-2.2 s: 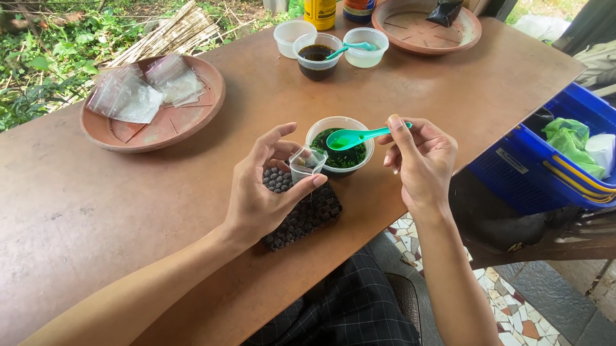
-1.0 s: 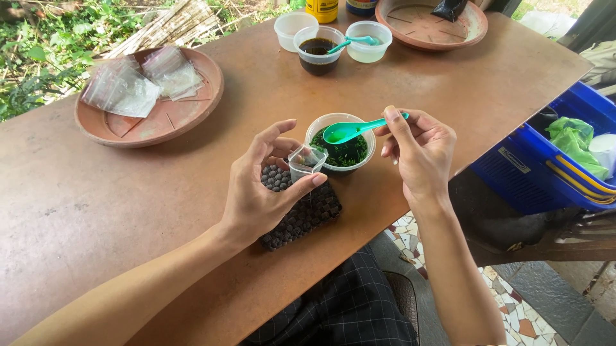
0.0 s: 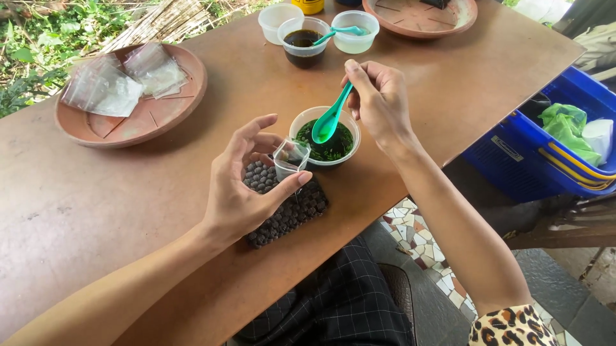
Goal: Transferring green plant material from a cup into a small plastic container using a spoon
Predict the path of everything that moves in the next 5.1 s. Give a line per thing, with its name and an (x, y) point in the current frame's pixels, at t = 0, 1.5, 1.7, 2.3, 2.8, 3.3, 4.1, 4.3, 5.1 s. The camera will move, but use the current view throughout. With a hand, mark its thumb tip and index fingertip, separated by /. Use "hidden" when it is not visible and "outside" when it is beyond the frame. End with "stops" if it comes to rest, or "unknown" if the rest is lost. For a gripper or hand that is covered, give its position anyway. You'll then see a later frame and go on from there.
green plastic spoon: (333, 113) (334, 118) (334, 118) (337, 116) (343, 105) (317, 120) (340, 97) (341, 104) (337, 110)
right hand: (349, 61)/(344, 89) (342, 66)/(341, 95) (342, 67)/(342, 95) (348, 65)/(347, 92) (352, 59)/(352, 86) (336, 56)/(330, 89) (378, 45)/(364, 73) (371, 55)/(359, 82) (364, 67)/(356, 89)

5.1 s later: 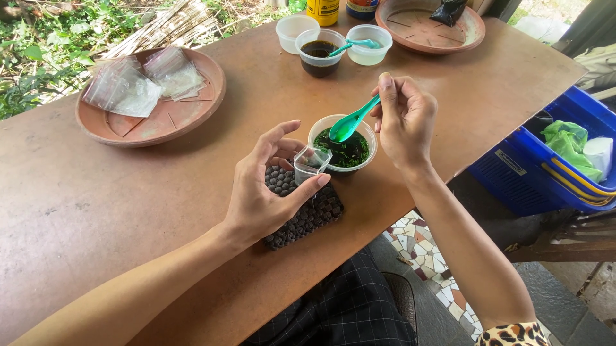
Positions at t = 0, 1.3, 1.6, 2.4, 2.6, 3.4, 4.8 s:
green plastic spoon: (355, 118) (360, 116) (343, 126) (363, 109) (363, 121) (367, 120) (375, 125)
right hand: (384, 78)/(374, 99) (386, 67)/(376, 94) (374, 72)/(362, 101) (407, 68)/(389, 90) (405, 81)/(388, 101) (409, 92)/(396, 103) (419, 92)/(404, 107)

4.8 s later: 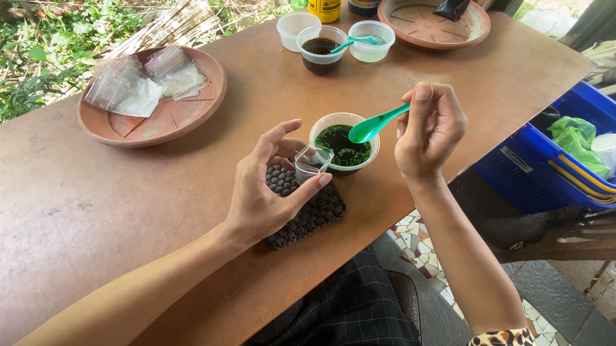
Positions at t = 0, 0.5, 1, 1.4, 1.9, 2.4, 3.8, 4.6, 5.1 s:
green plastic spoon: (376, 123) (362, 123) (367, 118) (369, 121) (364, 120) (360, 125) (342, 132) (367, 111) (356, 122)
right hand: (422, 89)/(406, 104) (399, 89)/(388, 102) (408, 88)/(395, 99) (409, 85)/(396, 102) (400, 87)/(389, 101) (390, 83)/(379, 105) (377, 79)/(363, 108) (415, 72)/(399, 94) (394, 102)/(385, 108)

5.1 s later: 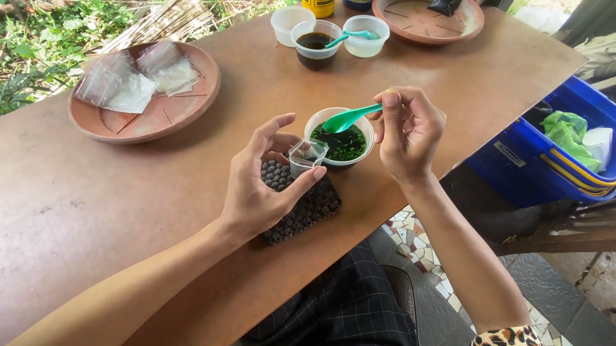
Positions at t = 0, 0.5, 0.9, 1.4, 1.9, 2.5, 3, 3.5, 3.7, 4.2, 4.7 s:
green plastic spoon: (350, 116) (360, 109) (356, 116) (354, 120) (360, 120) (364, 112) (342, 122) (343, 125) (366, 105) (366, 120) (363, 129)
right hand: (388, 97)/(379, 103) (400, 88)/(389, 97) (392, 90)/(382, 100) (387, 87)/(376, 103) (392, 80)/(379, 104) (395, 65)/(383, 92) (378, 69)/(364, 99) (389, 89)/(376, 102) (421, 66)/(400, 87) (415, 92)/(399, 106) (403, 101)/(389, 112)

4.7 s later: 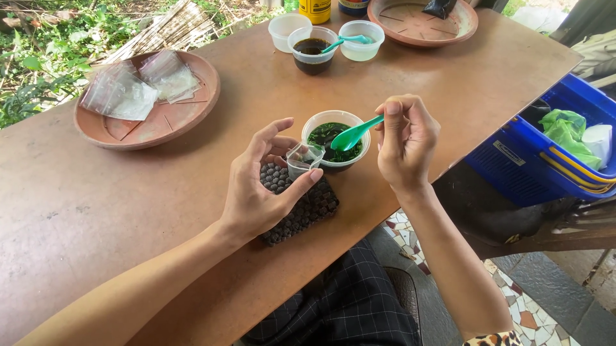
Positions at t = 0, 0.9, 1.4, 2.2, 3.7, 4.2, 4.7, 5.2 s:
green plastic spoon: (357, 132) (365, 124) (353, 120) (358, 120) (350, 119) (358, 127) (363, 119) (354, 122)
right hand: (395, 104)/(383, 115) (410, 99)/(396, 110) (390, 105)/(381, 111) (400, 100)/(387, 109) (388, 106)/(379, 110) (401, 101)/(388, 114) (407, 98)/(394, 109) (393, 103)/(383, 112)

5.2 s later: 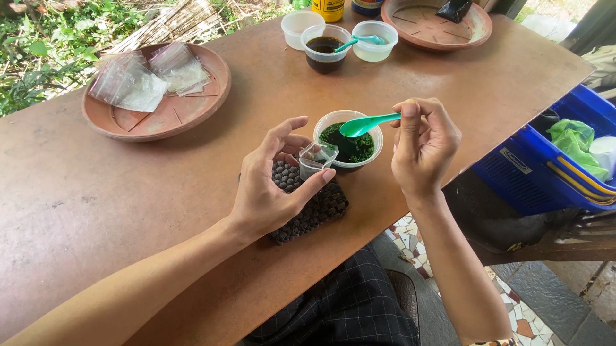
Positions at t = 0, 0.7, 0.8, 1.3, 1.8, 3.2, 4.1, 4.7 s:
green plastic spoon: (368, 123) (366, 124) (366, 124) (363, 126) (363, 130) (349, 130) (373, 124) (371, 127)
right hand: (410, 105)/(398, 114) (405, 106)/(395, 113) (404, 106)/(394, 113) (399, 106)/(389, 112) (400, 98)/(386, 113) (394, 86)/(377, 111) (424, 103)/(407, 113) (410, 113)/(399, 118)

